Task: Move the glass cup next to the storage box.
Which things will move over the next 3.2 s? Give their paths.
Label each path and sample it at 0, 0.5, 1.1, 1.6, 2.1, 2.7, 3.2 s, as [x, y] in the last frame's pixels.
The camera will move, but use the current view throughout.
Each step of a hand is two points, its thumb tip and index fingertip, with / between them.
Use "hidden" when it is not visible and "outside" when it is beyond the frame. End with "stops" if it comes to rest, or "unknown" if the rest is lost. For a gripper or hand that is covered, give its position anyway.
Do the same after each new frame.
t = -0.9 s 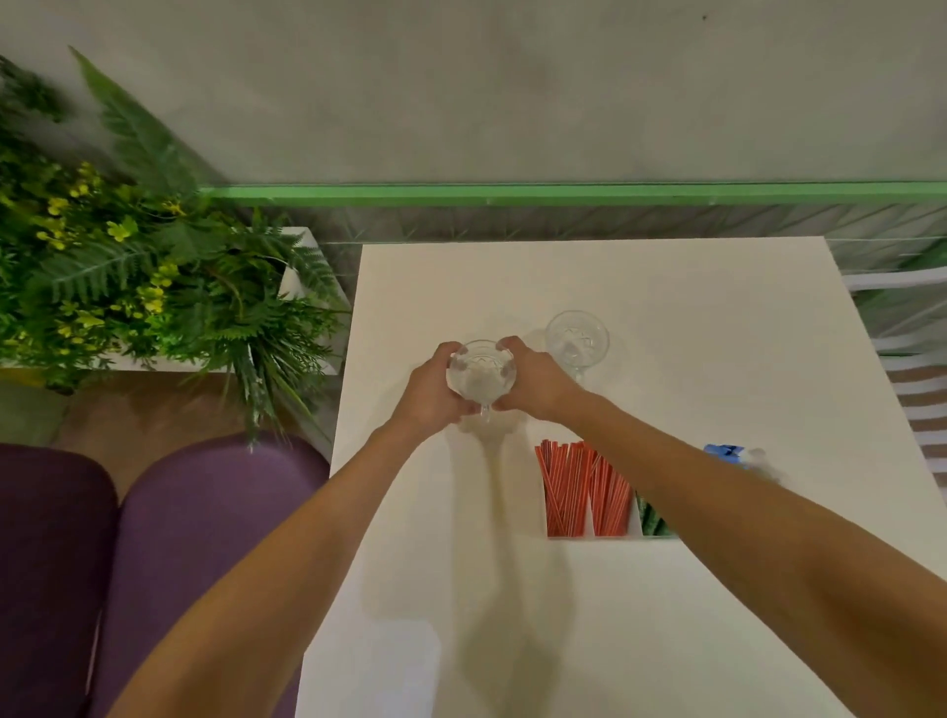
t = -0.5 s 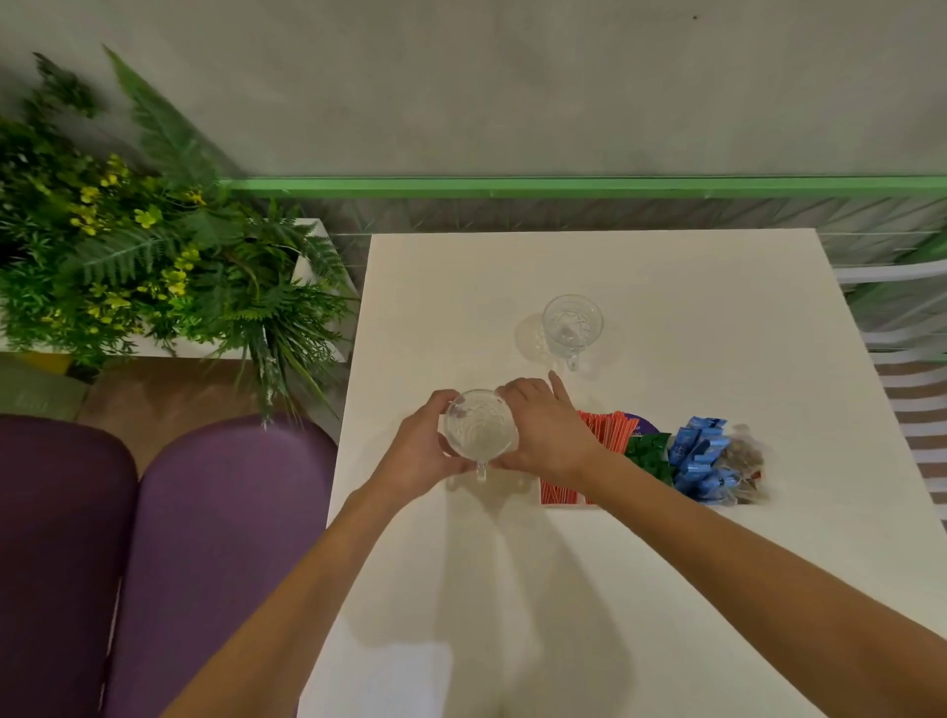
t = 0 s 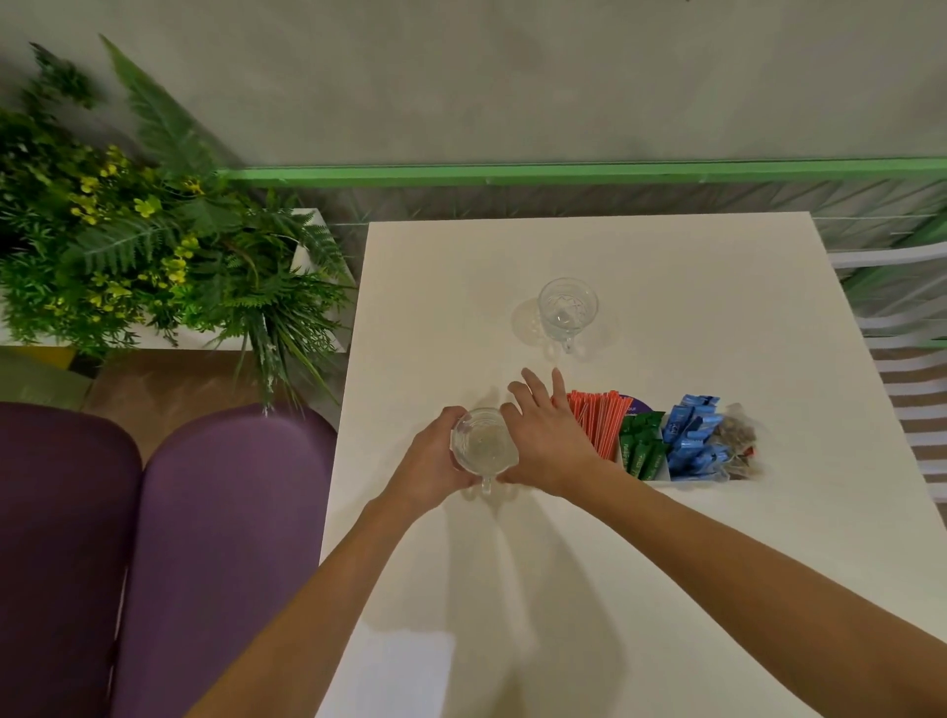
clear glass cup with handle: [567, 308] [567, 308] [573, 306] [631, 307] [777, 349] [803, 445] [814, 451]
left hand: [489, 484]/[474, 421] [491, 388]/[485, 338] [577, 344]/[552, 296] [642, 341]/[603, 288] [800, 390]/[757, 320] [802, 481]/[775, 412] [811, 480]/[805, 399]
right hand: [493, 476]/[505, 404] [554, 353]/[566, 325] [601, 316]/[593, 297] [669, 316]/[659, 291] [825, 359]/[811, 328] [849, 457]/[829, 427] [851, 455]/[847, 428]

